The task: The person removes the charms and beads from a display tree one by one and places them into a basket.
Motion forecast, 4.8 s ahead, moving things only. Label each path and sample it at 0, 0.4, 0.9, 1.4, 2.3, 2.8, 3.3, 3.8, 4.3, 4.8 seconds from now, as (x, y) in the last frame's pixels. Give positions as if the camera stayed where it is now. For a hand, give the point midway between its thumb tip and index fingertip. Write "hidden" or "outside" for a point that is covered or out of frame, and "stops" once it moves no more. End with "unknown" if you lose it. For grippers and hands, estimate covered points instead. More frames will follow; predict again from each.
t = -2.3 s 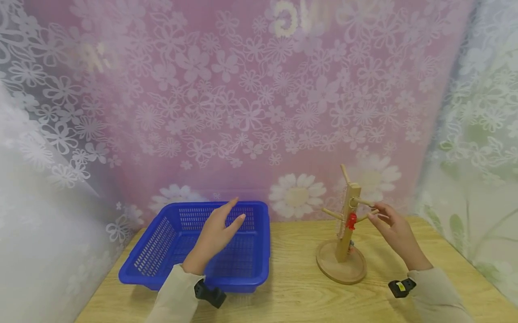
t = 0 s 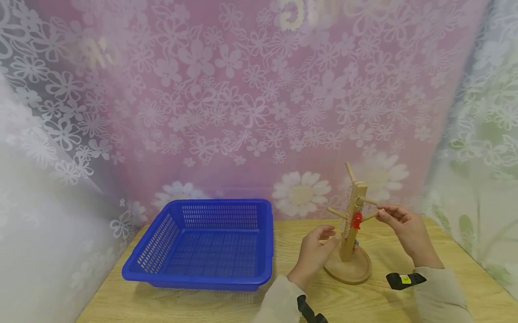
pink bead bracelet with charm: (345, 228) (345, 228) (345, 228) (345, 228) (345, 227) (342, 224) (335, 220) (328, 219) (320, 215) (310, 212)
left hand: (343, 231) (345, 229) (348, 229) (353, 231) (350, 226) (348, 220) (340, 216) (334, 211) (326, 206) (316, 202)

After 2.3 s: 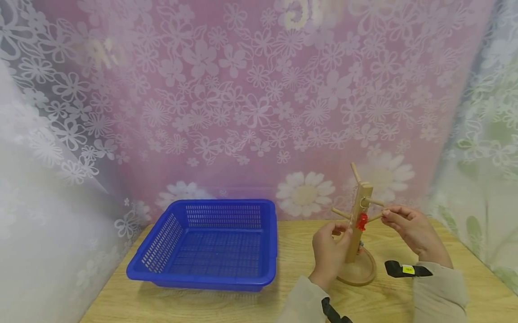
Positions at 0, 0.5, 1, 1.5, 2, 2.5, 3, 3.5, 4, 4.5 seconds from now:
pink bead bracelet with charm: (350, 228) (347, 224) (340, 221) (333, 219) (325, 216) (314, 212) (305, 210) (294, 209) (280, 208) (265, 211)
left hand: (355, 227) (352, 221) (344, 216) (338, 212) (330, 206) (321, 202) (311, 201) (300, 199) (286, 198) (271, 200)

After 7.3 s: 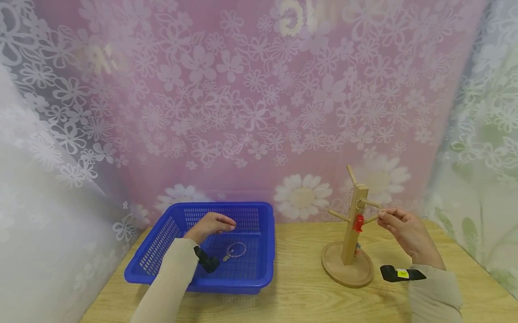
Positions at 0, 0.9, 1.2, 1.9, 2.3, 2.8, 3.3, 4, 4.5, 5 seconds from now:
left hand: (241, 226) (263, 213) (272, 212) (296, 217) (312, 226) (330, 232) (343, 232) (350, 230) (360, 232) (361, 231)

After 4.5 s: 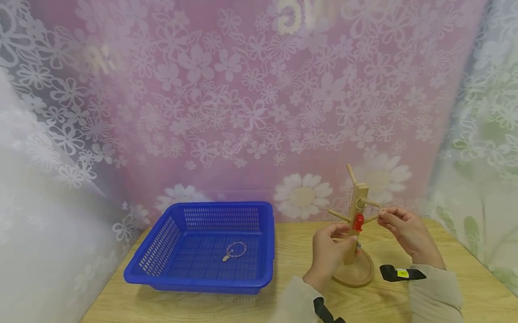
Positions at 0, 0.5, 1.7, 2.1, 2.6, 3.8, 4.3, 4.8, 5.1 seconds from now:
red figure keychain: (359, 221) (359, 221) (360, 221) (361, 221) (362, 221) (366, 218) stops
left hand: (360, 231) (361, 231) (366, 228) (367, 228) (366, 227) (368, 223) stops

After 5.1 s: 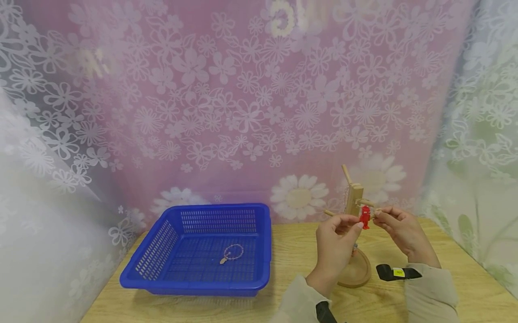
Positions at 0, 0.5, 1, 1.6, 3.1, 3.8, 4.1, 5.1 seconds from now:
red figure keychain: (365, 216) (367, 215) (370, 212) (353, 211) (265, 215) (237, 220) (233, 223) (225, 246)
left hand: (367, 222) (369, 219) (371, 217) (353, 215) (267, 219) (238, 222) (233, 223) (229, 241)

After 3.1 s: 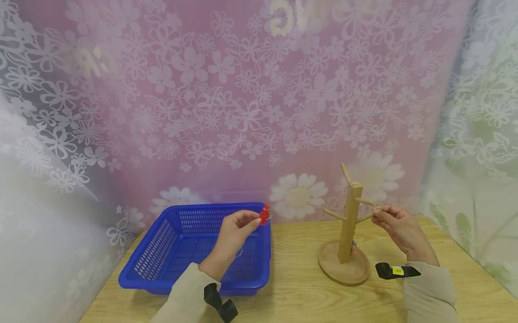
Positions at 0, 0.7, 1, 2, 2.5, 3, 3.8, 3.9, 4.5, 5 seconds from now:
red figure keychain: (265, 214) (237, 220) (232, 222) (225, 245) (222, 250) (224, 256) stops
wooden display tree: (348, 234) (348, 234) (348, 234) (347, 234) (345, 232) (346, 232) (345, 232) (345, 232) (338, 232) (337, 233)
left hand: (266, 218) (237, 221) (232, 222) (228, 241) (225, 243) (227, 237) (235, 221) (237, 220) (248, 212) (271, 218)
right hand: (379, 212) (379, 212) (379, 212) (378, 211) (371, 207) (378, 192) (371, 199) (371, 200) (369, 199) (373, 193)

